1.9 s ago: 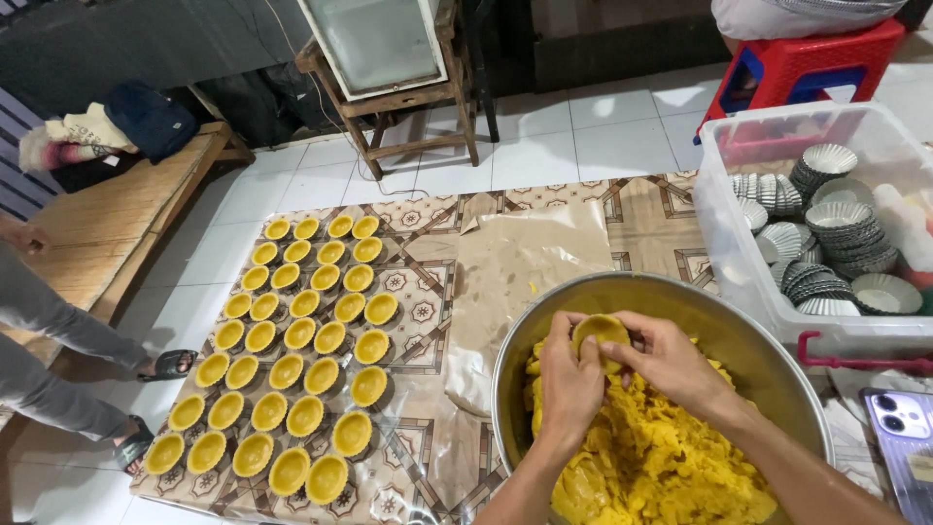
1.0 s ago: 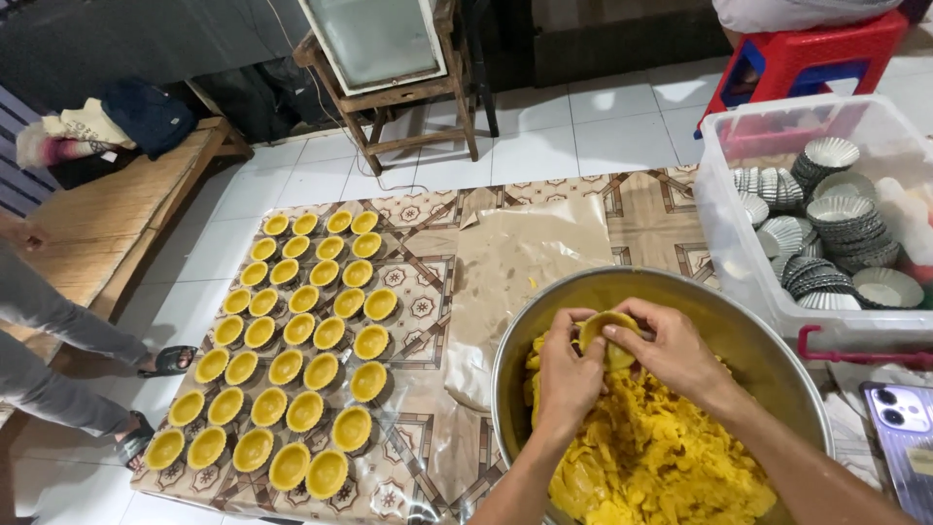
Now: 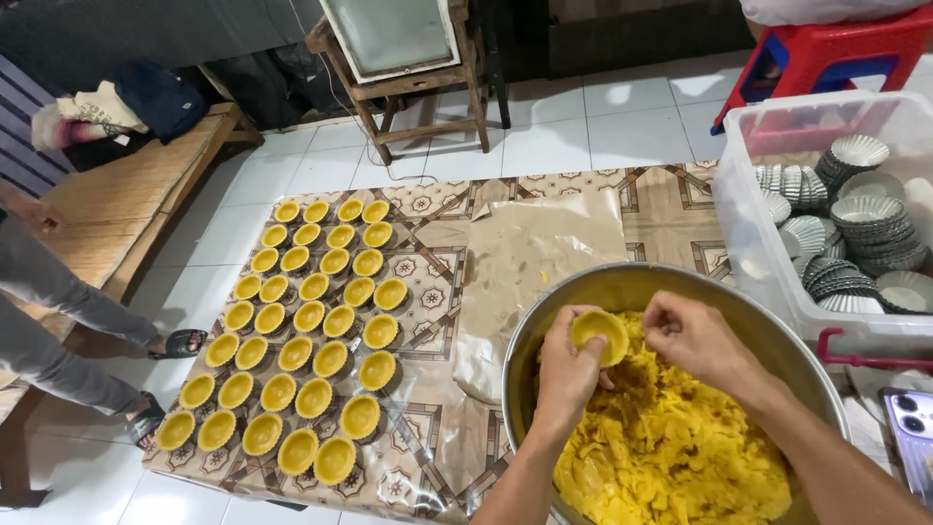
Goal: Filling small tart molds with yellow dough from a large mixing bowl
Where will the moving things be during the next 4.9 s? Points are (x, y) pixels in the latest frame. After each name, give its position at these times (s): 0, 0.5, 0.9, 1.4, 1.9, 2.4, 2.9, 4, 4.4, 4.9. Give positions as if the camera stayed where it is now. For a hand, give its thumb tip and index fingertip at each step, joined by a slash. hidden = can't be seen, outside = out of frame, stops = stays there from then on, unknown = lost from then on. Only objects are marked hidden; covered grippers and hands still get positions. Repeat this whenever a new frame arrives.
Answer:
small tart mold lined with yellow dough: (599, 338) (598, 337) (595, 336) (601, 341) (602, 341) (617, 346) (624, 351) stops
left hand: (596, 337)/(600, 311) (597, 337)/(602, 318) (598, 334)/(598, 311) (604, 336)/(606, 321) (606, 337)/(606, 322) (622, 354)/(620, 329) (620, 342)/(630, 328) (618, 332)/(635, 320) (616, 338)/(619, 326) (618, 344)/(626, 323)
right hand: (645, 345)/(645, 334) (656, 307)/(639, 306) (653, 339)/(643, 334) (652, 346)/(657, 345) (663, 334)/(651, 326) (637, 335)/(628, 330) (633, 336)/(625, 326) (630, 332)/(628, 326) (629, 335)/(623, 330) (623, 330)/(626, 328)

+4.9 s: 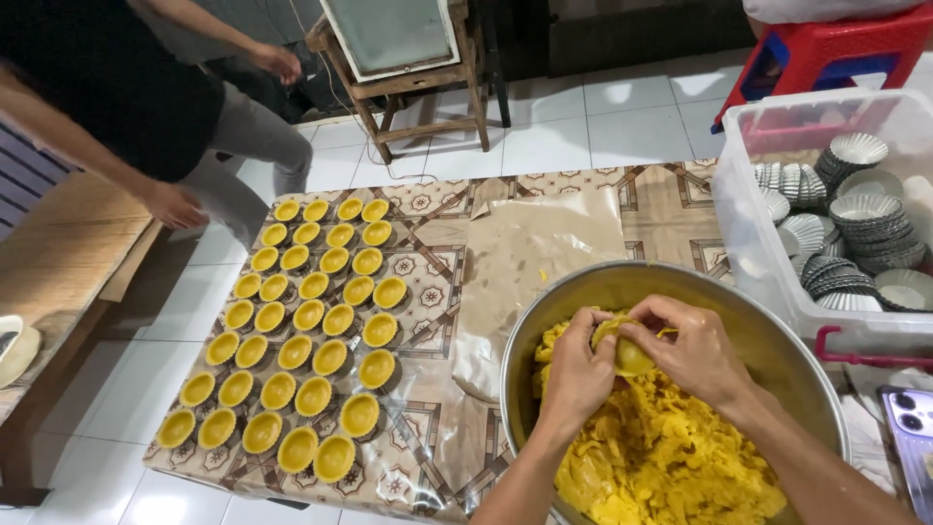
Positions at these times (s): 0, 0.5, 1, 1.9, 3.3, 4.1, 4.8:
left hand: (613, 340)/(621, 320) (611, 346)/(619, 320) (605, 359)/(617, 321) (625, 342)/(623, 319) (607, 330)/(614, 314) (616, 328)/(619, 309) (602, 322)/(614, 309)

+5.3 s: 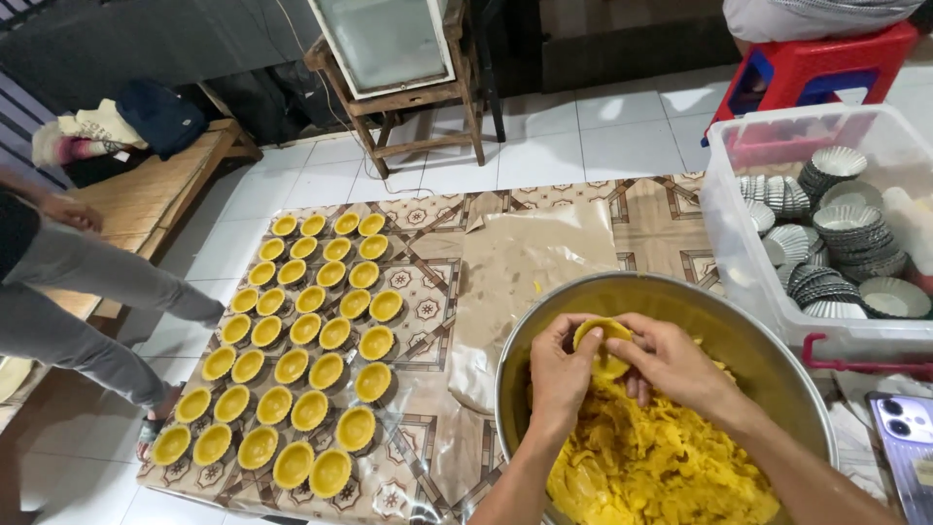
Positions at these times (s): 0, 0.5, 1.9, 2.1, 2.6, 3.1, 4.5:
left hand: (595, 330)/(602, 317) (592, 328)/(588, 331) (587, 317)/(605, 332) (599, 320)/(609, 325) (594, 321)/(609, 334) (590, 317)/(594, 345) (604, 329)/(598, 340)
right hand: (614, 344)/(599, 330) (614, 348)/(592, 323) (639, 322)/(630, 334) (623, 334)/(624, 349) (628, 320)/(625, 345) (644, 329)/(637, 319) (613, 349)/(600, 329)

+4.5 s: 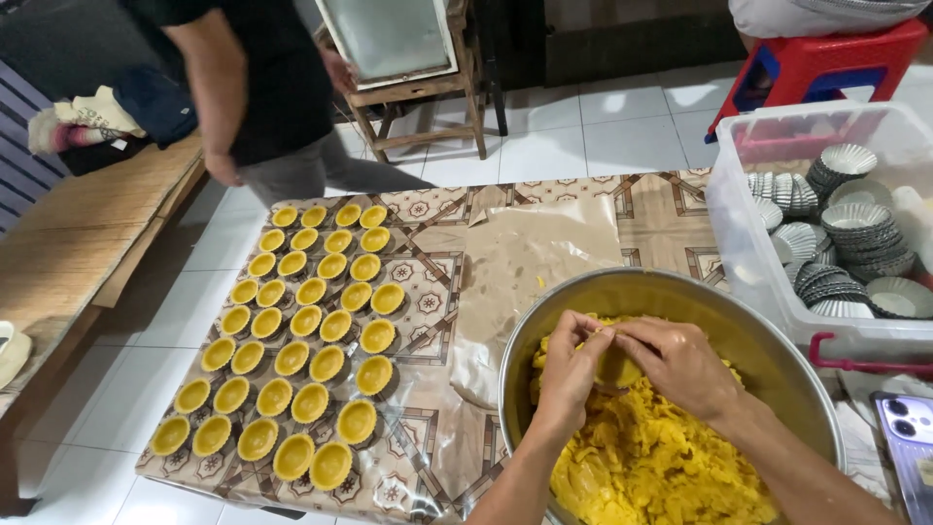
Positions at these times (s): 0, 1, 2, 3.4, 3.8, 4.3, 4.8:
left hand: (610, 324)/(603, 335) (605, 322)/(615, 318) (611, 335)/(613, 327) (612, 338)/(611, 329) (613, 334)/(617, 325) (608, 328)/(618, 320) (603, 332)/(612, 327)
right hand: (618, 345)/(605, 324) (623, 340)/(610, 323) (622, 338)/(605, 334) (626, 340)/(616, 341) stops

